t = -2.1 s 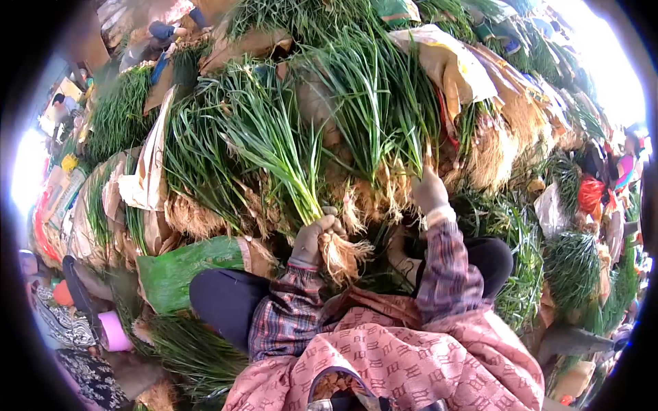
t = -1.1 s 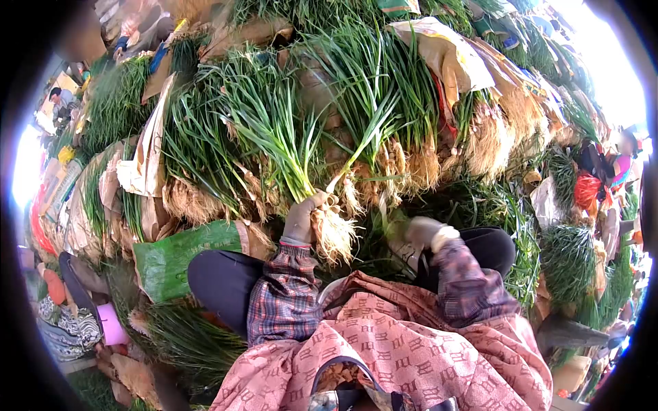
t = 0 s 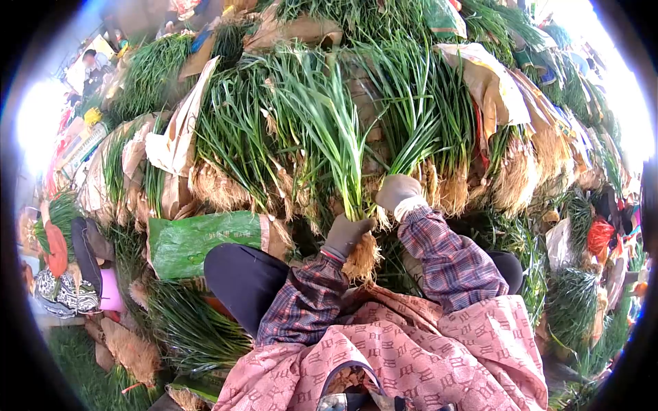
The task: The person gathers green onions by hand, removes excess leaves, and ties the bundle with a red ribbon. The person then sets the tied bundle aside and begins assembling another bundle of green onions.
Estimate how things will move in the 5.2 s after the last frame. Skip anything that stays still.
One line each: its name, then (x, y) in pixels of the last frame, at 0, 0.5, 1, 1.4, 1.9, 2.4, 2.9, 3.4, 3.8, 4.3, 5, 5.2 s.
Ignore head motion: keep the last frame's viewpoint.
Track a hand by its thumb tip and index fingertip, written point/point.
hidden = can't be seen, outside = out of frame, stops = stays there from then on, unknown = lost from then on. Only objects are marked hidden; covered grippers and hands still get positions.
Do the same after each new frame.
bunch of green onions: (345, 180) (349, 179) (342, 180) (265, 176) (324, 176) (352, 178) (328, 138) (321, 171) (313, 183) (319, 190) (319, 181) (299, 173)
single green onion: (403, 162) (401, 169) (399, 181) (317, 128) hidden hidden hidden hidden hidden hidden hidden hidden
left hand: (371, 220)/(368, 224) (370, 227)/(365, 227) (355, 217)/(358, 223) (288, 187)/(303, 180) (367, 212)/(371, 210) (374, 213)/(381, 218) (339, 194)/(349, 185) (352, 203)/(360, 207) (339, 210)/(350, 209) (351, 219)/(359, 216) (346, 210)/(349, 209) (327, 202)/(330, 194)
right hand: (380, 191)/(395, 197) (356, 160)/(367, 154) (432, 124)/(428, 128) (499, 205)/(505, 205) (408, 174)/(402, 183) (423, 187)/(417, 182) (399, 175)/(399, 177) (398, 204)/(394, 195) (382, 186)/(384, 184) (344, 173)/(352, 171) (392, 163)/(399, 158) (433, 121)/(428, 118)

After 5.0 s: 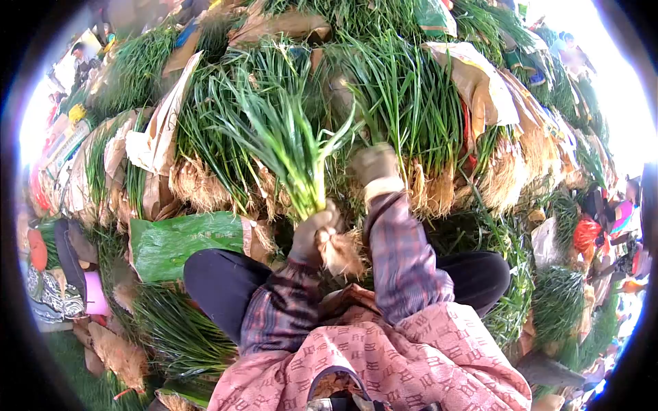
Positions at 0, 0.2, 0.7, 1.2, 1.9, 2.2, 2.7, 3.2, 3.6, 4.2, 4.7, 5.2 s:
bunch of green onions: (302, 183) (282, 174) (318, 181) (296, 181) (295, 182) (301, 177) (309, 181) (321, 175) (315, 188) (265, 177) (295, 185) (301, 183)
single green onion: hidden hidden hidden hidden hidden (378, 144) (376, 159) (383, 146) (357, 163) (283, 135) hidden hidden
single green onion: hidden hidden hidden hidden hidden hidden hidden hidden hidden hidden (362, 150) (334, 131)
left hand: (330, 213)/(333, 212) (310, 204)/(313, 196) (348, 212)/(359, 218) (312, 217)/(320, 217) (314, 211)/(326, 205) (322, 208)/(333, 198) (332, 205)/(343, 198) (346, 200)/(359, 207) (335, 219)/(349, 219) (308, 209)/(304, 170) (321, 214)/(330, 214) (332, 218)/(340, 211)
right hand: (378, 163)/(385, 158) (421, 121)/(416, 118) (344, 174)/(349, 170) (330, 164)/(329, 168) (401, 134)/(393, 136) (382, 165)/(385, 162) (374, 186)/(371, 190) (377, 156)/(378, 165) (405, 142)/(402, 140) (536, 249)/(541, 243) (360, 180)/(363, 187) (332, 143)/(336, 148)

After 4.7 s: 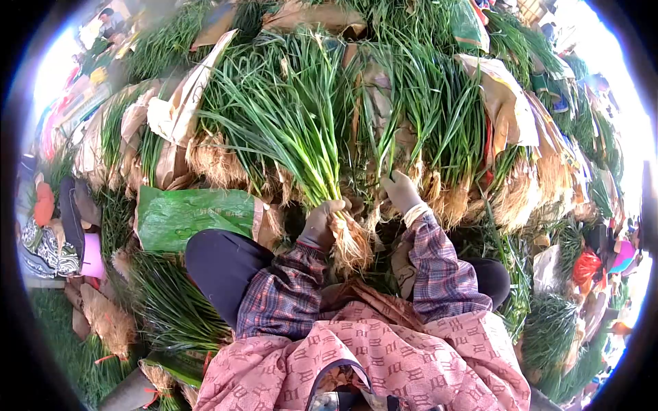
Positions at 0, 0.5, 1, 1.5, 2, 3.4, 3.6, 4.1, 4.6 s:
bunch of green onions: (317, 173) (322, 171) (313, 172) (304, 168) (312, 167) (328, 169) (318, 151) (331, 165) (331, 174)
single green onion: (387, 149) (362, 126) (343, 128) hidden hidden hidden hidden hidden hidden
left hand: (339, 205)/(347, 207) (348, 211)/(357, 205) (341, 211)/(347, 211) (332, 195)/(342, 199) (344, 193)/(350, 199) (350, 207)/(360, 190) (327, 193)/(354, 167) (355, 199)/(364, 189) (353, 211)/(358, 207)
right hand: (380, 178)/(382, 185) (358, 138)/(362, 143) (341, 131)/(337, 134) (400, 139)/(394, 145) (378, 178)/(369, 179) (490, 143)/(480, 148) (458, 151)/(453, 150) (452, 148)/(446, 152) (414, 161)/(416, 165)

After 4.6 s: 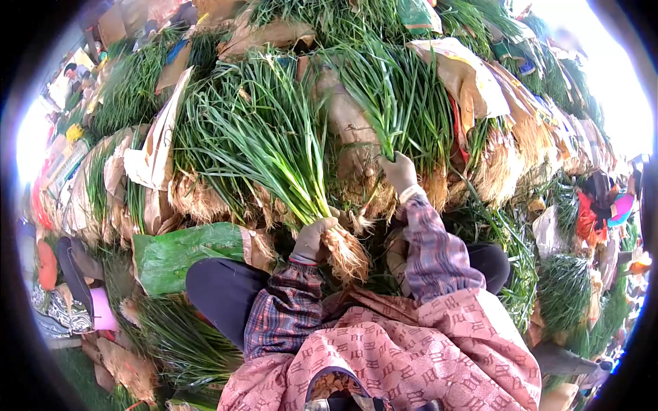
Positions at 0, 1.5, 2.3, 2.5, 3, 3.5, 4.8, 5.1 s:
bunch of green onions: (301, 190) (309, 193) (295, 188) (280, 179) (299, 191) (301, 193) (294, 185) (285, 185)
left hand: (330, 222)/(335, 216) (334, 224)/(343, 223) (322, 222)/(329, 218) (314, 212)/(321, 202) (325, 210)/(335, 219) (325, 220)/(337, 229) (323, 210)/(329, 210) (316, 205)/(324, 201)
right hand: (382, 159)/(385, 163) (340, 156)/(338, 160) (378, 129)/(384, 131) (387, 143)/(397, 146) (377, 174)/(367, 179) (344, 165)/(337, 162) (429, 156)/(428, 157) (525, 255)/(528, 235)

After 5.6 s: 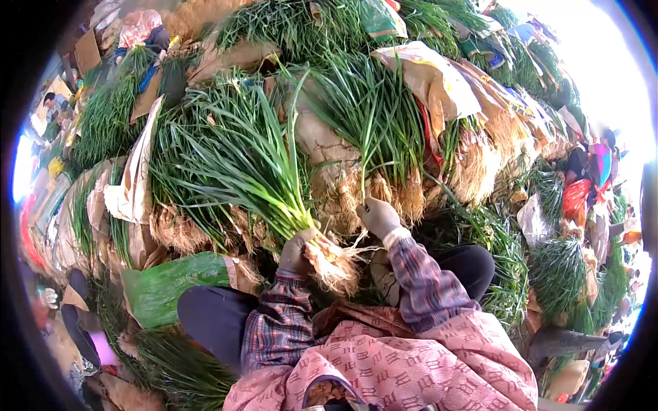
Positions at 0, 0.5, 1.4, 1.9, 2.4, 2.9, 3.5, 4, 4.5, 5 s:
bunch of green onions: (279, 203) (292, 207) (282, 198) (268, 207) (275, 212) (266, 199) (291, 207) (293, 216) (281, 211) (277, 212)
single green onion: hidden hidden hidden hidden hidden hidden (409, 147) (329, 169) (312, 173) hidden
single green onion: hidden hidden hidden hidden hidden hidden hidden hidden (387, 156) (346, 170)
left hand: (310, 231)/(319, 226) (316, 228)/(332, 235) (306, 223)/(316, 207) (300, 227)/(314, 216) (305, 237)/(318, 241) (280, 240)/(294, 212) (318, 238)/(335, 232) (325, 245)/(334, 249) (304, 241)/(316, 217) (305, 241)/(318, 226)
right hand: (357, 210)/(365, 209) (341, 186)/(333, 190) (394, 168)/(406, 165) (373, 162)/(379, 168) (303, 197)/(313, 198) (385, 213)/(390, 211) (403, 147)/(394, 152) (348, 171)/(341, 179) (385, 177)/(393, 178) (336, 218)/(341, 217)

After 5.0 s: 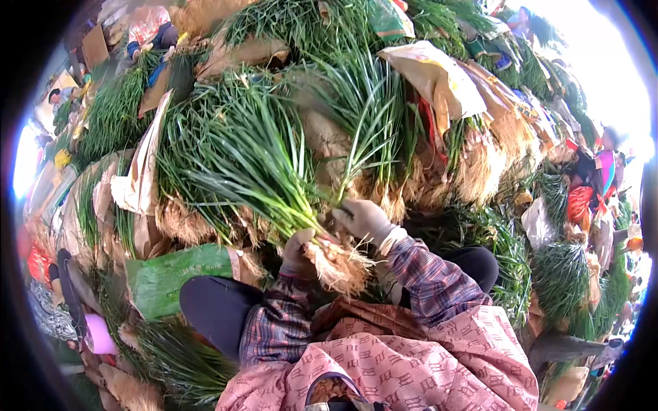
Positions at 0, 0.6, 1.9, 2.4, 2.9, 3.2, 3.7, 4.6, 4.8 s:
bunch of green onions: (283, 203) (295, 204) (252, 205) (275, 199) (281, 205) (276, 203) (267, 207) stops
single green onion: (352, 164) (359, 165) (286, 160) hidden hidden hidden hidden hidden hidden
single green onion: hidden hidden hidden (385, 138) (347, 132) stops
left hand: (309, 232)/(322, 219) (317, 234)/(330, 220) (271, 241)/(277, 219) (296, 229)/(311, 206) (301, 230)/(316, 217) (294, 234)/(309, 222) (273, 241)/(290, 223) (281, 241)/(296, 228) (287, 242)/(300, 231)
right hand: (340, 211)/(345, 211) (363, 178)/(354, 180) (395, 187)/(393, 186) (386, 156)/(390, 161) (325, 204)/(333, 208) (313, 170)/(324, 168) (301, 196)/(298, 203) (304, 187)/(299, 177) (296, 204)/(299, 198)

